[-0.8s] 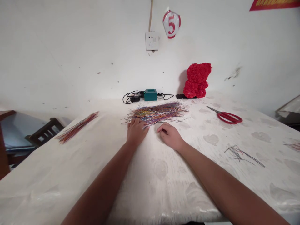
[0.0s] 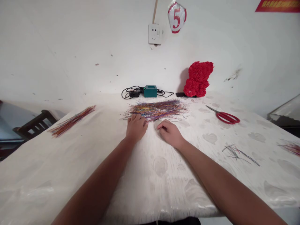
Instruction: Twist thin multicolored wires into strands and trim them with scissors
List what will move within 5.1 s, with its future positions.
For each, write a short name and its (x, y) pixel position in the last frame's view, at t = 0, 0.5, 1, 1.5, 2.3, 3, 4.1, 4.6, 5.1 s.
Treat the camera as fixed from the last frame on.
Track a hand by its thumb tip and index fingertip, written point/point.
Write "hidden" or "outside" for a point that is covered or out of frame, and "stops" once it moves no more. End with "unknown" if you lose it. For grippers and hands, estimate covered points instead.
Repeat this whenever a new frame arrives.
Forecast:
pair of thin red wires: hidden hidden hidden hidden hidden (125, 96) (171, 110) (175, 113) (174, 116)
left hand: (147, 123)/(146, 122) (146, 121)/(146, 122) (145, 119)/(145, 119) (144, 118)/(144, 119) (133, 111)/(135, 112) (111, 103)/(113, 103) (163, 131)/(162, 134) (158, 133)/(157, 135) (154, 134)/(155, 136)
right hand: (162, 129)/(157, 130) (162, 129)/(157, 130) (162, 129)/(158, 130) (162, 130)/(158, 130) (162, 130)/(158, 130) (162, 130)/(158, 131) (162, 121)/(165, 130) (157, 125)/(163, 136) (159, 123)/(167, 136)

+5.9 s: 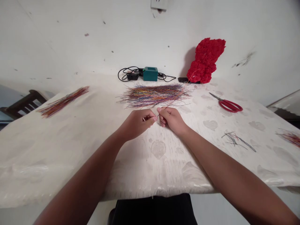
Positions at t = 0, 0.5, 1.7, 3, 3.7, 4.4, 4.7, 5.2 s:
pair of thin red wires: (175, 100) (177, 96) (176, 97) (177, 95) (178, 102) (181, 102) stops
right hand: (157, 108)/(165, 120) (158, 107)/(165, 120) (157, 109)/(163, 121) (154, 111)/(162, 124) stops

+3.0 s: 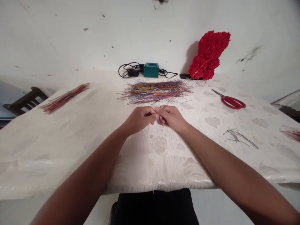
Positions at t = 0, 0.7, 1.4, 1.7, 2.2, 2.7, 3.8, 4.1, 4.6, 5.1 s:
pair of thin red wires: (179, 91) (180, 98) (183, 98) (182, 98) (183, 97) (182, 97) stops

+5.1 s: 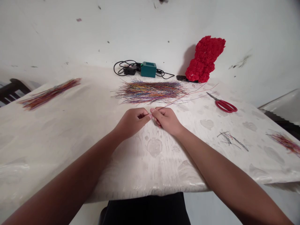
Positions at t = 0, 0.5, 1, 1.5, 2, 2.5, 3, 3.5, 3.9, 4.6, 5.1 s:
left hand: (150, 116)/(146, 123) (150, 117)/(146, 124) (148, 116)/(147, 123) (148, 117)/(149, 123) (150, 117)/(151, 118) (150, 118)/(148, 121) (150, 119)/(149, 121) (151, 117)/(149, 121) (150, 117)/(148, 121) (151, 117)/(151, 119) (150, 117)/(149, 121)

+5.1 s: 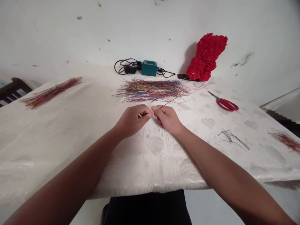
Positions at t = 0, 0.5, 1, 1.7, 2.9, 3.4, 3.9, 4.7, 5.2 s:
pair of thin red wires: (180, 96) (177, 96) (173, 98) (173, 99) (166, 97) (165, 97) (160, 67) (173, 94) (168, 96)
left hand: (151, 115)/(150, 119) (149, 117)/(147, 121) (150, 120)/(147, 126) (142, 114)/(142, 118) (136, 105)/(135, 111) (133, 105)/(133, 109) (142, 106)/(143, 111) (152, 115)/(146, 121) (152, 115)/(146, 122)
right hand: (152, 106)/(159, 120) (159, 101)/(163, 115) (164, 98)/(169, 111) (178, 89)/(180, 105) (195, 85)/(190, 100) unknown

